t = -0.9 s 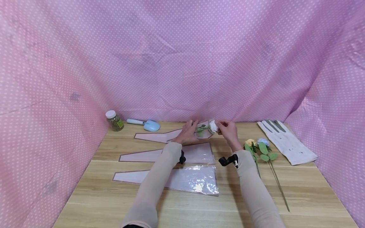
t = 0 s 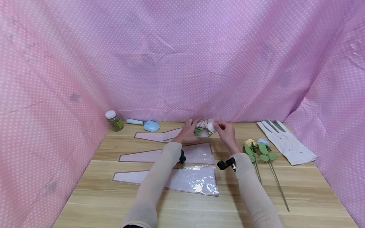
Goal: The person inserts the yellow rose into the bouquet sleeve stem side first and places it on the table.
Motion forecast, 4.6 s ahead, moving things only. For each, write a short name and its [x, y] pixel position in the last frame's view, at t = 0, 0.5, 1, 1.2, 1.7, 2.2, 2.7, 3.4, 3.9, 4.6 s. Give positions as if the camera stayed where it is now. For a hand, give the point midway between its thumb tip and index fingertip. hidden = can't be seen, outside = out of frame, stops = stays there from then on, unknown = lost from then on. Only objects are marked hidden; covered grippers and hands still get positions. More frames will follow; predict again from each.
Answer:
white rose: [200, 130] [199, 130] [198, 130] [197, 130] [193, 131] [191, 132] [194, 133] [195, 134] [194, 133] [185, 134]
clear pink bouquet sleeve: [171, 135] [171, 134] [170, 134] [169, 134] [165, 135] [163, 136] [164, 136] [167, 135] stops
left hand: [199, 130] [199, 129] [199, 129] [198, 129] [192, 131] [191, 132] [197, 132] [197, 131] [196, 129] [192, 132]
right hand: [214, 125] [213, 125] [210, 126] [209, 126] [204, 133] [203, 135] [202, 134] [206, 136] [209, 134] [214, 135]

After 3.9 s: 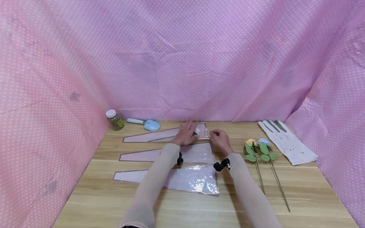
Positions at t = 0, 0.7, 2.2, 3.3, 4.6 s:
white rose: [195, 132] [184, 133] stops
clear pink bouquet sleeve: [158, 155] [158, 155] [158, 155] [167, 154] [168, 155]
left hand: [197, 128] [193, 131] [195, 163] [195, 165] [202, 152]
right hand: [210, 134] [215, 134] [212, 158] [209, 151] [207, 146]

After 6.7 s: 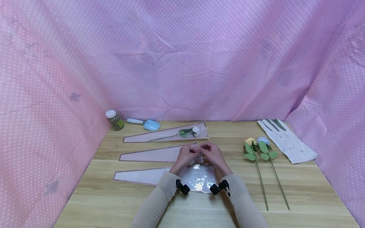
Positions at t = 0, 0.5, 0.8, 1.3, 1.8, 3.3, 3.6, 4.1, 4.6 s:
right hand: [198, 149] [199, 149] [200, 149] [200, 147] [202, 146] [206, 147] stops

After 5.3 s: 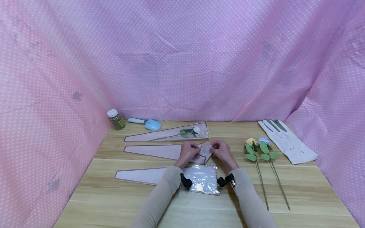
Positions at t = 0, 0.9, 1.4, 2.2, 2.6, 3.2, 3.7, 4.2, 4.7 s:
yellow rose: [257, 160] [257, 160] [257, 160] [257, 160] [257, 160] [255, 160] [252, 157] [256, 147] [254, 137]
right hand: [210, 149] [211, 145] [232, 149] [255, 161] [259, 167] [263, 175] [260, 173] [256, 161] [251, 147]

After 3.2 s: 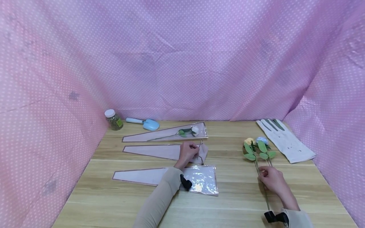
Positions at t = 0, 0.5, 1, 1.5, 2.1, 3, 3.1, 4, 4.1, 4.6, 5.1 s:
yellow rose: [255, 160] [252, 158] [256, 148] [255, 138] [239, 132] [229, 135] [229, 136] [236, 139] [237, 140] [238, 143] [232, 144]
left hand: [197, 151] [197, 151] [197, 151] [198, 151] [197, 151] [198, 151] [198, 151] [201, 150] [201, 150] [202, 148] [204, 146]
right hand: [261, 174] [259, 172] [255, 160] [249, 147] [234, 136] [224, 138] [223, 138] [226, 143] [226, 143] [226, 143] [221, 144]

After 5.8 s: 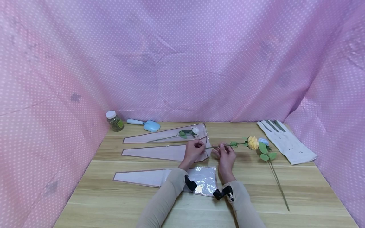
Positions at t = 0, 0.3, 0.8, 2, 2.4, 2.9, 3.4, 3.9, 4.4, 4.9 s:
yellow rose: [227, 145] [225, 144] [225, 144] [220, 145] [221, 145] [216, 146] [214, 146] [215, 145] [217, 144] [214, 145]
right hand: [220, 144] [220, 145] [224, 143] [225, 144] [228, 144] [223, 144] [220, 145] [226, 142] [227, 141] [224, 142]

